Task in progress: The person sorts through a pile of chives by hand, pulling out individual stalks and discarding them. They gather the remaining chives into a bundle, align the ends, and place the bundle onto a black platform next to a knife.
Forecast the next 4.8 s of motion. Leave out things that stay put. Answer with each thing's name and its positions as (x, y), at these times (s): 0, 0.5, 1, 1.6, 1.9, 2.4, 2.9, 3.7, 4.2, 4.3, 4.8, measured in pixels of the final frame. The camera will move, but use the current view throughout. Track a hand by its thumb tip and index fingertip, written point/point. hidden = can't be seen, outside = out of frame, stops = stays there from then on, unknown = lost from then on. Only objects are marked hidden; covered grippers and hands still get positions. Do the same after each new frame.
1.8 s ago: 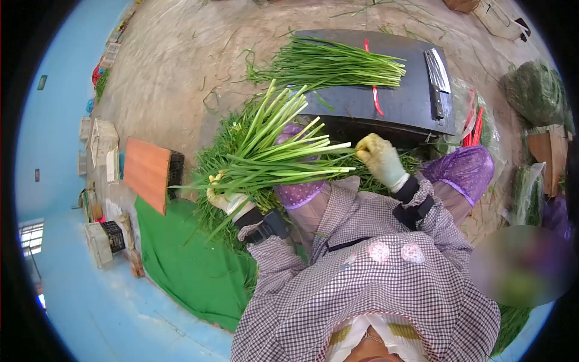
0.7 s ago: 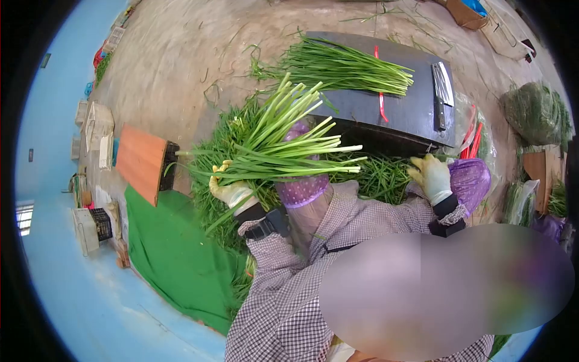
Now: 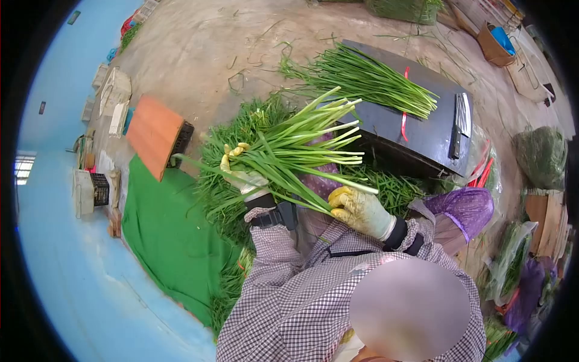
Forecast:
left hand: (224, 157)/(227, 147) (226, 154)/(229, 144) (228, 154)/(229, 141) (232, 146)/(234, 137) (228, 149)/(231, 138) (227, 148)/(229, 143) (230, 148)/(235, 140) (232, 151)/(234, 137) (232, 150)/(239, 147) (230, 152)/(234, 147) (232, 155)/(235, 151)
right hand: (335, 212)/(334, 206) (343, 179)/(340, 166) (397, 183)/(403, 177) (351, 166)/(347, 171) (367, 157)/(361, 161) (361, 170)/(362, 169) (355, 146)/(346, 143) (351, 175)/(349, 168) (340, 173)/(334, 164) (340, 166)/(334, 161) (384, 156)/(385, 156)

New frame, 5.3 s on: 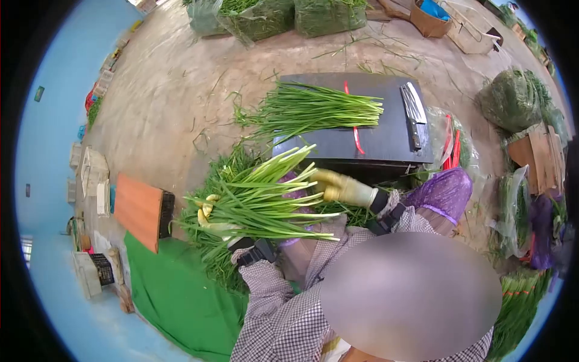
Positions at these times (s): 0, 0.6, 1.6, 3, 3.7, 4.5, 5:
bunch of green chives: (255, 201) (281, 174) (277, 164) (325, 131) (325, 128) stops
left hand: (200, 209)/(209, 212) (213, 137)/(223, 110) (227, 121)/(243, 100) (348, 175)/(354, 173) (352, 174)/(355, 172) (354, 175)/(355, 174) (352, 180)/(352, 179)
right hand: (323, 191)/(315, 179) (333, 143)/(301, 167) (338, 215)/(334, 214) (354, 145)/(360, 134) (368, 150)/(371, 147) (344, 163)/(345, 155) (351, 113)/(364, 116)

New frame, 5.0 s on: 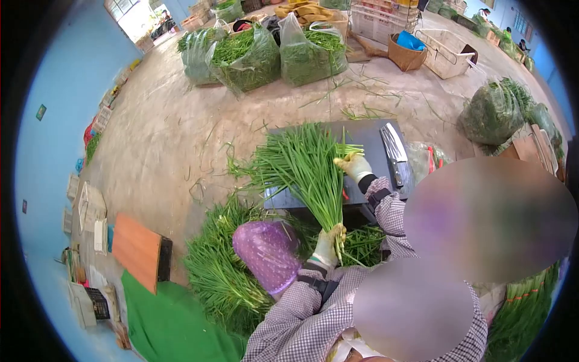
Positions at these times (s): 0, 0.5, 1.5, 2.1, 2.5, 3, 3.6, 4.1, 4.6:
right hand: (335, 161)/(347, 163) (351, 158)/(346, 169) (339, 159)/(338, 154) (328, 156)/(330, 163) (303, 144)/(303, 144) (344, 106)/(344, 107) (327, 146)/(324, 144) (298, 116)/(299, 116) (292, 112)/(293, 111)

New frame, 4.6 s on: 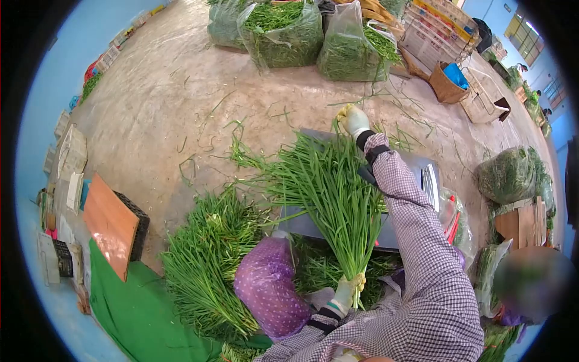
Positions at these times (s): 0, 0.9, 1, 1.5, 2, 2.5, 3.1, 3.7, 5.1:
bunch of green chives: (337, 201) (338, 204) (337, 203) (338, 201) (333, 201) (340, 202) (346, 209) (348, 221) (346, 217)
single chive stalk: hidden hidden hidden hidden hidden (356, 123) (525, 179) (352, 183) hidden
right hand: (337, 119)/(338, 117) (337, 113)/(338, 113) (333, 134)/(332, 126) (343, 120)/(344, 114) (332, 127)/(345, 130) (360, 52)/(355, 57) unknown

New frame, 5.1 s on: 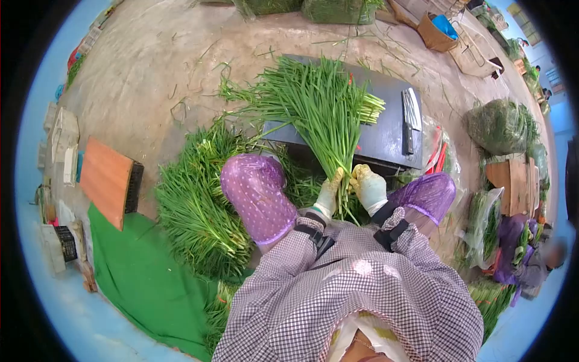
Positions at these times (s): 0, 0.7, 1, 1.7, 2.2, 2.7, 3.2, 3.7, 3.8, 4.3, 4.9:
bunch of green chives: (326, 119) (328, 120) (325, 120) (322, 117) (326, 120) (340, 123) (470, 92) (457, 108) (438, 83) (322, 89) (271, 104)
left hand: (338, 171)/(348, 175) (339, 168)/(347, 170) (342, 173)/(347, 177) (337, 172)/(343, 173) (339, 172)/(347, 177) (354, 183)/(358, 184) (419, 176)/(417, 122) (420, 148)/(412, 98) (416, 136)/(409, 103) (355, 108)/(354, 91) (285, 101)/(291, 81)
right hand: (351, 179)/(355, 175) (345, 172)/(348, 171) (344, 134)/(347, 134) (340, 154)/(338, 149) (389, 117)/(383, 115) (367, 161)/(334, 161) (440, 116)/(436, 108) (410, 126)/(416, 112) (408, 120)/(415, 99) (404, 152)/(409, 140) (403, 219)/(403, 216)

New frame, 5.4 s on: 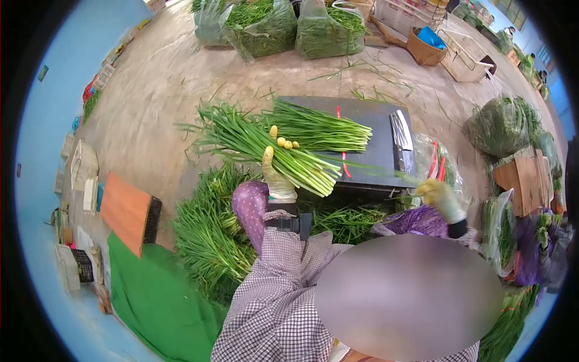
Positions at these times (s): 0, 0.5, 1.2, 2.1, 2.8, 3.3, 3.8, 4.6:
bunch of green chives: (262, 149) (308, 163) (311, 165) (302, 165) stops
left hand: (270, 148)/(276, 128) (318, 173)/(333, 153) (325, 177)/(336, 162) (313, 172)/(320, 156) (315, 175)/(326, 158) stops
right hand: (425, 187)/(420, 190) (374, 173)/(370, 174) (365, 193)/(363, 193) (406, 199)/(406, 191) (359, 173)/(356, 174) (385, 218)/(382, 210) (428, 191)/(419, 192) (363, 231)/(365, 229)

